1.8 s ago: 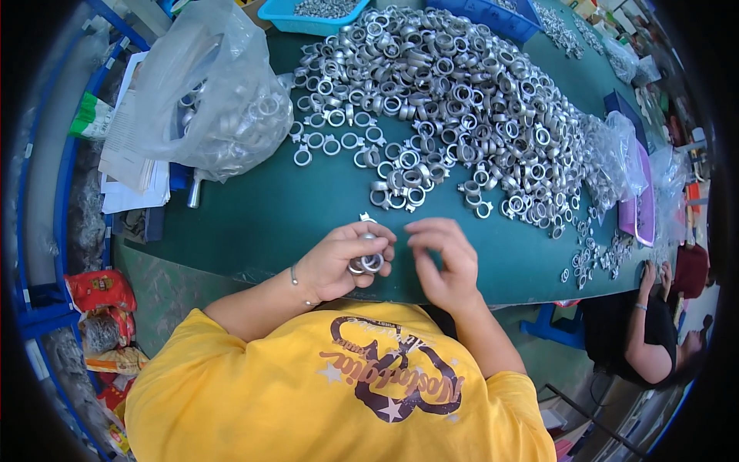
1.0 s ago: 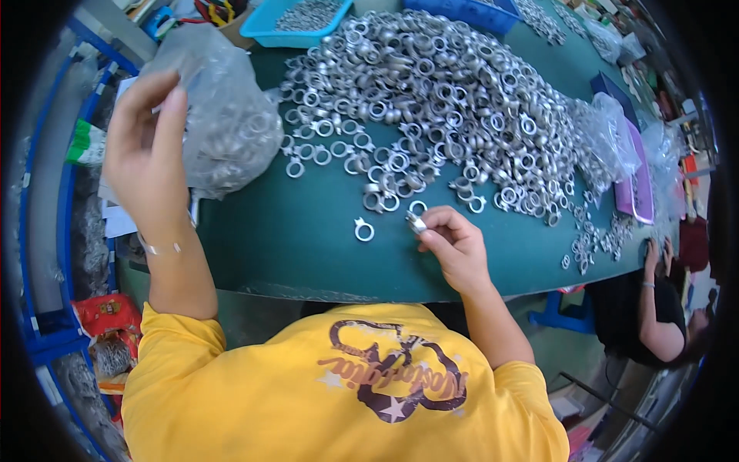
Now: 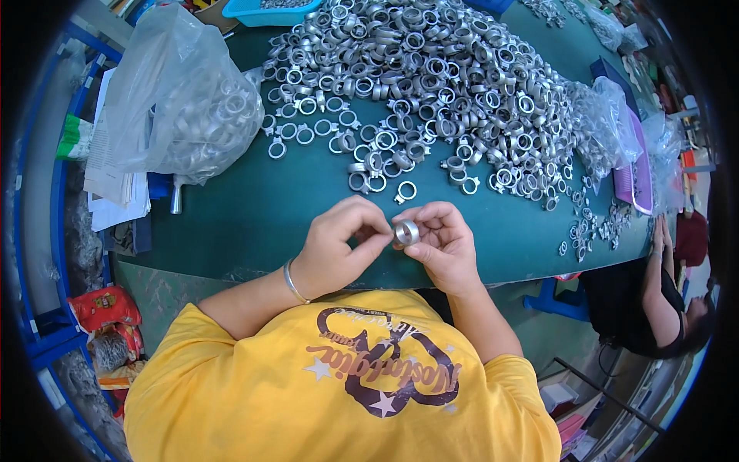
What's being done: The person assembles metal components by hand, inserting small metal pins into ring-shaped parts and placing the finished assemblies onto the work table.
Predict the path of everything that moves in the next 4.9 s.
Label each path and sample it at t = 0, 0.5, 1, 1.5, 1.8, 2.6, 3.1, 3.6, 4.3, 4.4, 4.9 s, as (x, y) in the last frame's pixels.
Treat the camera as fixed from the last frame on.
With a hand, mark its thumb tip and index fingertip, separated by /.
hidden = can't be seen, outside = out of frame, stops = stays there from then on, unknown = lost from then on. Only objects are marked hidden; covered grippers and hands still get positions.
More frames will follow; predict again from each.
silver metal ring with tab: (405, 232) (361, 230) (363, 233) (367, 242) (362, 243) (361, 232) hidden hidden hidden hidden hidden
silver metal ring with tab: (406, 191) (406, 192) (395, 225) (402, 236) (375, 238) (375, 248) (374, 250) (373, 251) hidden hidden hidden
silver metal ring with tab: hidden hidden hidden hidden hidden (399, 227) (401, 237) (398, 232) (109, 91) (167, 79) hidden
silver metal ring with tab: hidden hidden hidden hidden hidden (387, 204) (387, 204) (387, 204) (390, 212) (392, 216) (407, 211)
left hand: (387, 235)/(391, 220) (381, 229)/(380, 232) (390, 234)/(390, 234) (391, 244)/(392, 234) (374, 212)/(387, 220) (390, 232)/(396, 228) (389, 248)/(393, 242) (381, 223)/(389, 226) (136, 71)/(132, 68) (175, 70)/(174, 64) (355, 179)/(352, 155)
right hand: (407, 246)/(416, 215) (415, 197)/(415, 184) (401, 240)/(410, 233) (412, 231)/(403, 218) (395, 244)/(394, 232) (398, 240)/(403, 232) (408, 237)/(404, 216) (400, 248)/(406, 233) (390, 221)/(391, 200) (393, 223)/(394, 205) (408, 215)/(409, 203)

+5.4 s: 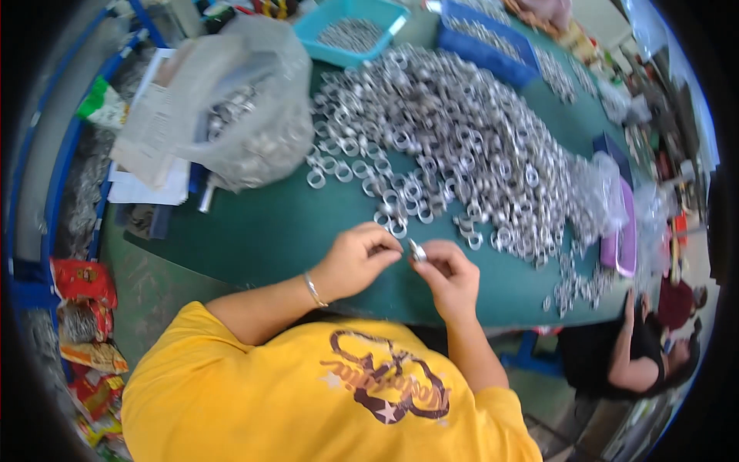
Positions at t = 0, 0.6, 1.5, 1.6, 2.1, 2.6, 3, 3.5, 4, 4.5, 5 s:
silver metal ring with tab: (417, 251) (413, 275) (416, 278) (416, 278) (417, 278) (414, 277) (607, 218) hidden hidden hidden hidden
silver metal ring with tab: hidden hidden hidden hidden hidden hidden hidden (465, 230) (427, 250) (423, 270) (432, 274)
left hand: (397, 256)/(399, 252) (402, 285)/(403, 279) (407, 285)/(410, 274) (407, 284)/(411, 274) (407, 284)/(412, 274) (400, 281)/(410, 271) (398, 279)/(406, 271) (381, 251)/(389, 231) (408, 268)/(411, 258) (415, 280)/(415, 273) (408, 273)/(409, 265)
right hand: (416, 267)/(423, 257) (428, 265)/(419, 260) (425, 273)/(416, 272) (425, 273)/(417, 271) (422, 274)/(416, 271) (415, 282)/(414, 264) (596, 215)/(606, 209) (462, 239)/(468, 227) (431, 258)/(433, 255) (430, 273)/(431, 267) (436, 283)/(442, 260)

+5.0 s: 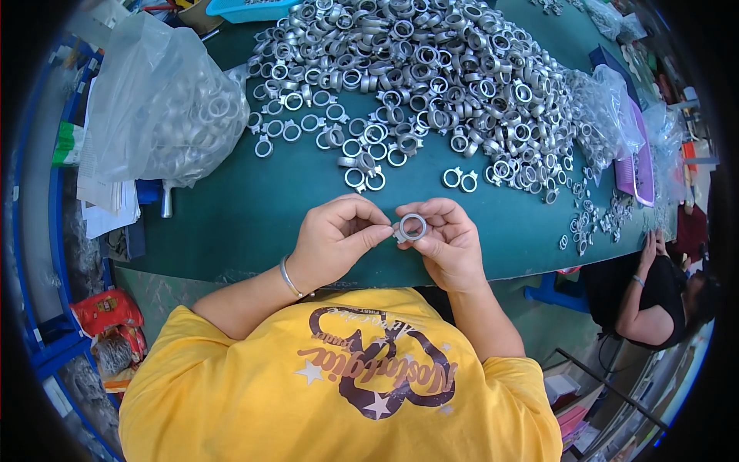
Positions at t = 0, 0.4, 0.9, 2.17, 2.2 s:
silver metal ring with tab: (411, 226) (371, 236) hidden hidden hidden
silver metal ring with tab: (451, 177) (452, 178) (395, 223) (398, 232) (397, 232)
left hand: (383, 230)/(382, 220) (377, 214)/(392, 222) (389, 235)/(391, 231) stops
right hand: (417, 238)/(419, 207) (445, 195)/(447, 185) (397, 240)/(402, 232) (399, 237)/(401, 221) (398, 237)/(401, 222)

